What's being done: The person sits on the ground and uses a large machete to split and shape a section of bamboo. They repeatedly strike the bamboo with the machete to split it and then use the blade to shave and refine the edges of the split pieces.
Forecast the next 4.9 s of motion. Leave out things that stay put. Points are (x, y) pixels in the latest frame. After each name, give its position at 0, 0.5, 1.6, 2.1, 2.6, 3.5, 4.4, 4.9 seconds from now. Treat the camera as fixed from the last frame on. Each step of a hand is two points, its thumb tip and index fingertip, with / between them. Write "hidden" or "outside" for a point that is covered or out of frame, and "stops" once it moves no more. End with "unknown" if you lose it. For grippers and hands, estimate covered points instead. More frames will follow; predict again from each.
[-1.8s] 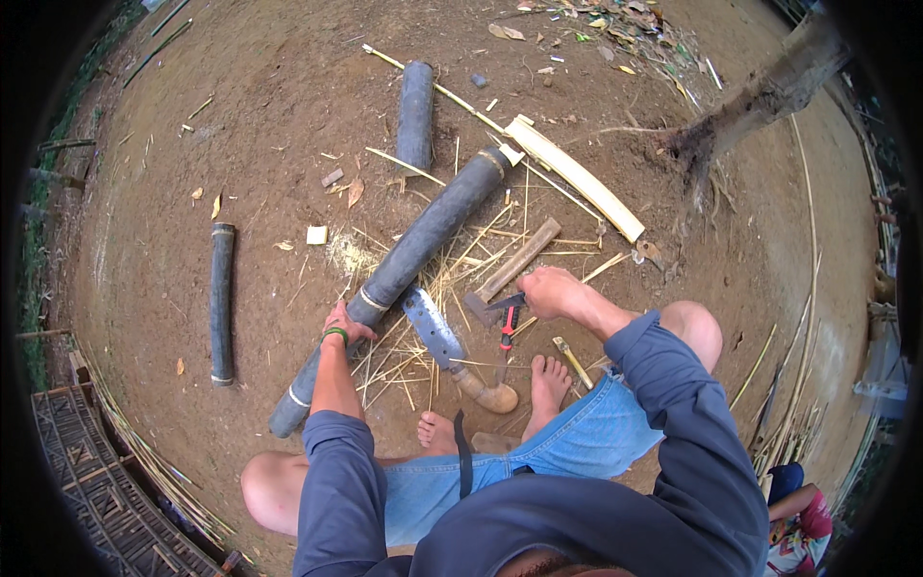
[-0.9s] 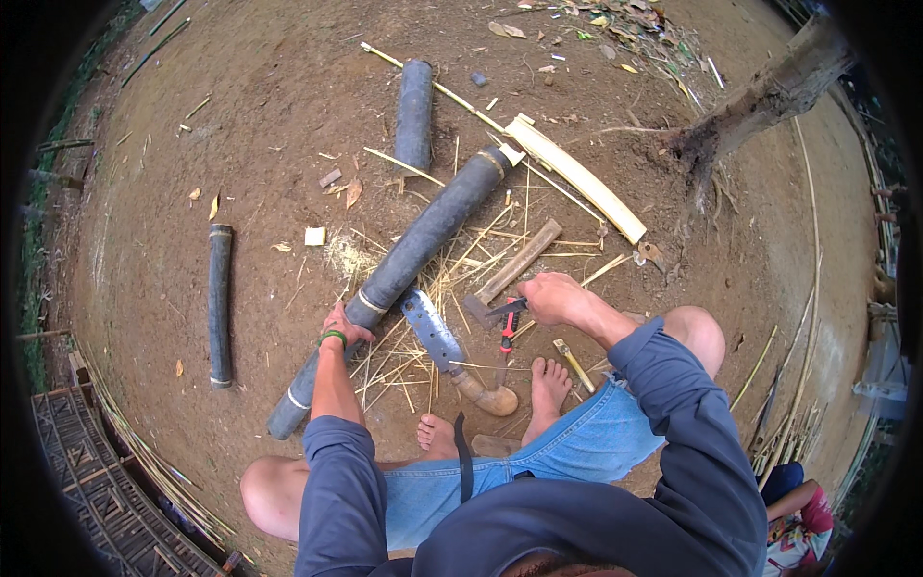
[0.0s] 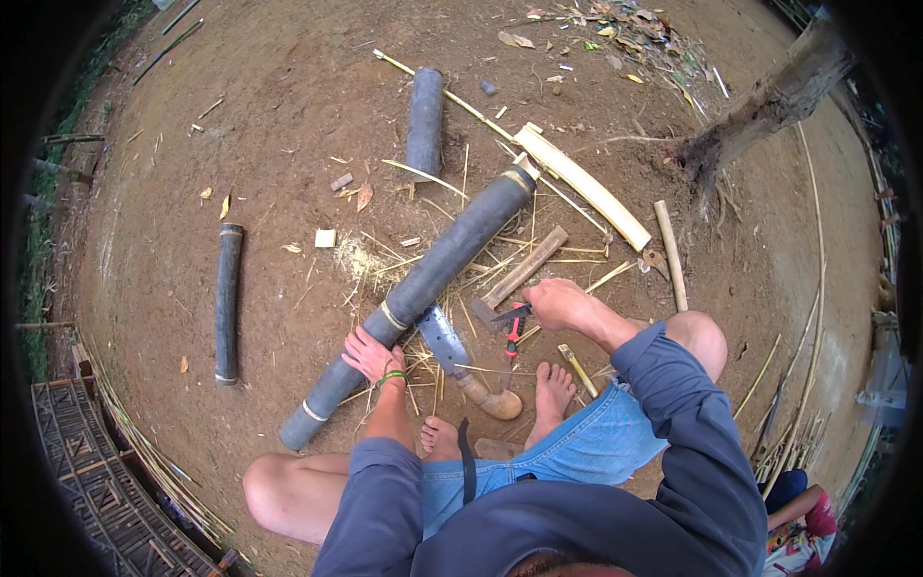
long dark bamboo tube: (414, 296) (414, 302) (416, 276) (415, 278) (395, 277) (384, 267) (391, 280) (386, 279)
small dark-bladed knife: (521, 310) (510, 312) (427, 338) (421, 345) (425, 355) (435, 356) stops
left hand: (392, 349)/(356, 327) (399, 360)/(360, 333) (383, 351)/(351, 321) (382, 353)/(349, 321) (361, 343)/(342, 304) (370, 322)/(339, 291) (399, 343)/(346, 306) (391, 337)/(341, 300)
right hand: (541, 310)/(536, 305) (526, 311)/(522, 307) (435, 324)/(445, 325) (433, 332)/(439, 333) (437, 344)/(443, 343) (452, 347)/(451, 347) stops

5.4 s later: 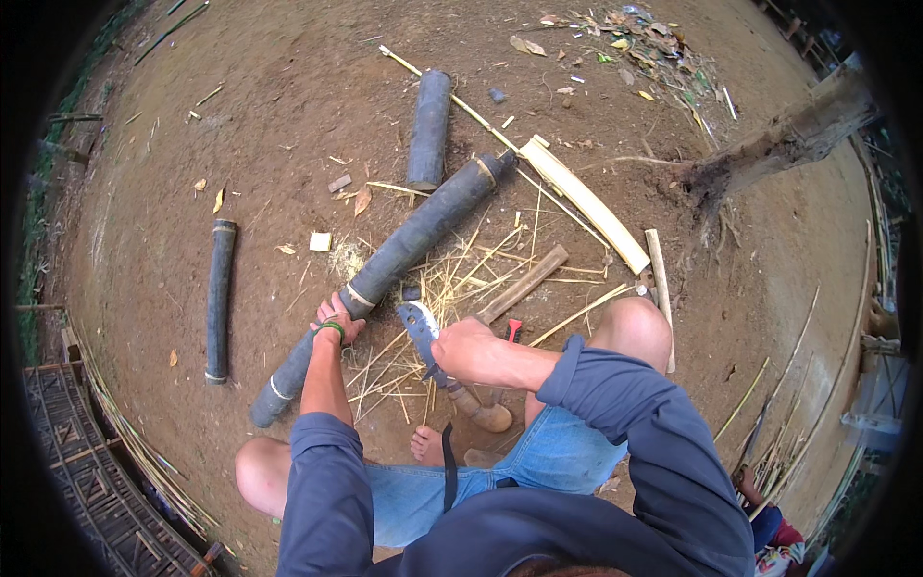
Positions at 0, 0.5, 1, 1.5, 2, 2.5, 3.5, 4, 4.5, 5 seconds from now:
long dark bamboo tube: (378, 277) (378, 282) (385, 292) (384, 291) hidden hidden (377, 290) (366, 302) (355, 309) (366, 321)
small dark-bladed knife: (431, 369) (432, 365) (431, 370) (433, 371) (433, 365) (433, 368) (503, 343) (505, 366) (501, 296) (474, 334)
left hand: (366, 325)/(331, 291) (373, 330)/(335, 297) (397, 346)/(347, 312) (397, 346)/(346, 308) unknown
right hand: (448, 358)/(453, 358) (446, 353)/(456, 352) (445, 357)/(453, 354) (449, 358)/(453, 359) (448, 354)/(455, 352) (447, 354)/(455, 354) (520, 344)/(518, 336) (517, 371)/(512, 360) (512, 298)/(518, 289) (486, 336)/(492, 322)

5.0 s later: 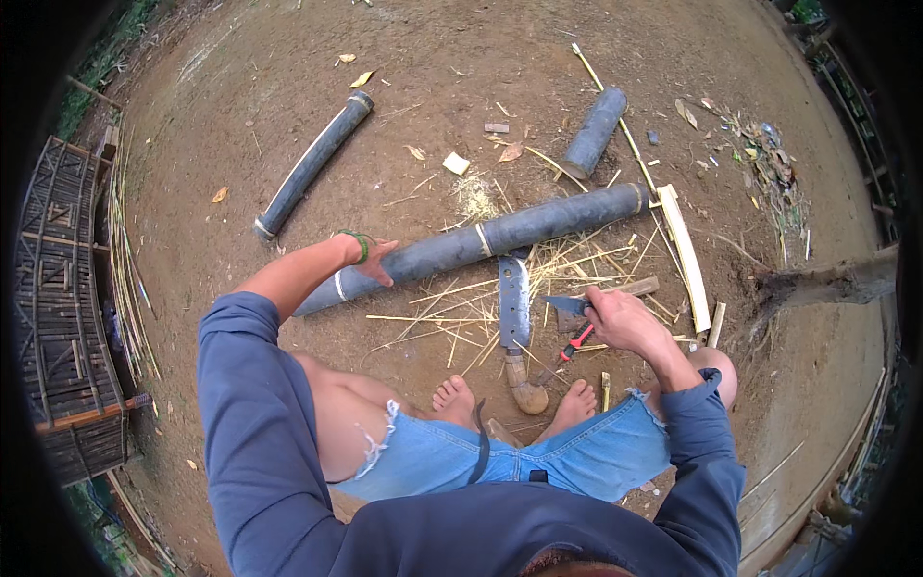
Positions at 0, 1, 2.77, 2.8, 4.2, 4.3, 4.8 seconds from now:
small dark-bladed knife: (578, 306) (562, 291) (537, 282) (537, 282) (545, 296) stops
left hand: (388, 286)/(392, 243) (339, 112)/(317, 70) (278, 252)/(262, 245) (279, 249)/(263, 242) unknown
right hand: (589, 311)/(597, 303) (573, 297)/(577, 287) (545, 288)/(551, 275) (545, 288)/(551, 275) (553, 302)/(559, 289) stops

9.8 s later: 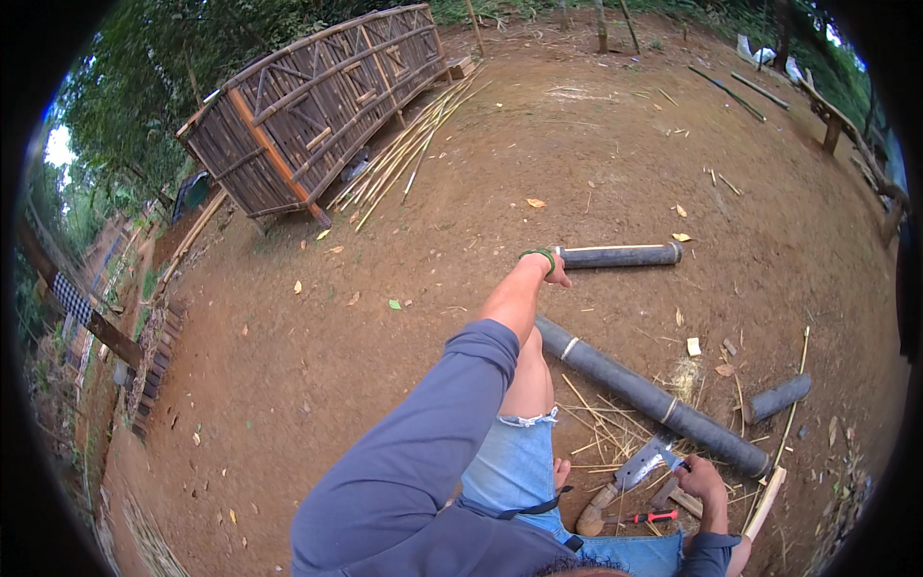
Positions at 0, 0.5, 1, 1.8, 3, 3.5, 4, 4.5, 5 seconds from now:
long dark bamboo tube: (658, 404) (658, 404) (658, 404) (658, 404) (658, 404) (658, 404) (658, 404) (673, 416) (672, 404)
small dark-bladed knife: (675, 463) (694, 448) (680, 458) (674, 462) (671, 465) (663, 467) (656, 489) (659, 513) (658, 517)
right hand: (678, 471)/(686, 466) (696, 458)/(707, 450) (679, 469)/(690, 465) (677, 472)/(685, 472) (673, 476)/(681, 474) (666, 476)/(672, 474) (661, 504)/(666, 501) (666, 527)/(667, 524) (663, 527)/(665, 524)

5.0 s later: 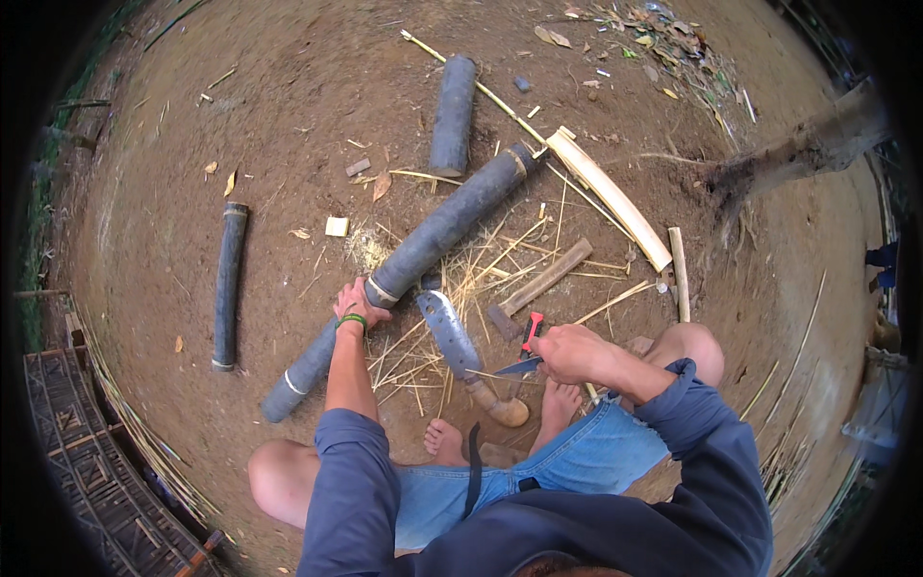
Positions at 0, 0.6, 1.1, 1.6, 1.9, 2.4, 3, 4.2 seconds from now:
long dark bamboo tube: (398, 274) (397, 270) (395, 271) (395, 271) (393, 272) (392, 274) (386, 300) (384, 298)
left hand: (388, 319)/(364, 281) (384, 316)/(362, 274) (383, 316)/(361, 273) (386, 315)/(363, 274) (385, 316)/(363, 275) (388, 314)/(364, 274) (406, 311)/(378, 278) (405, 311)/(376, 272)

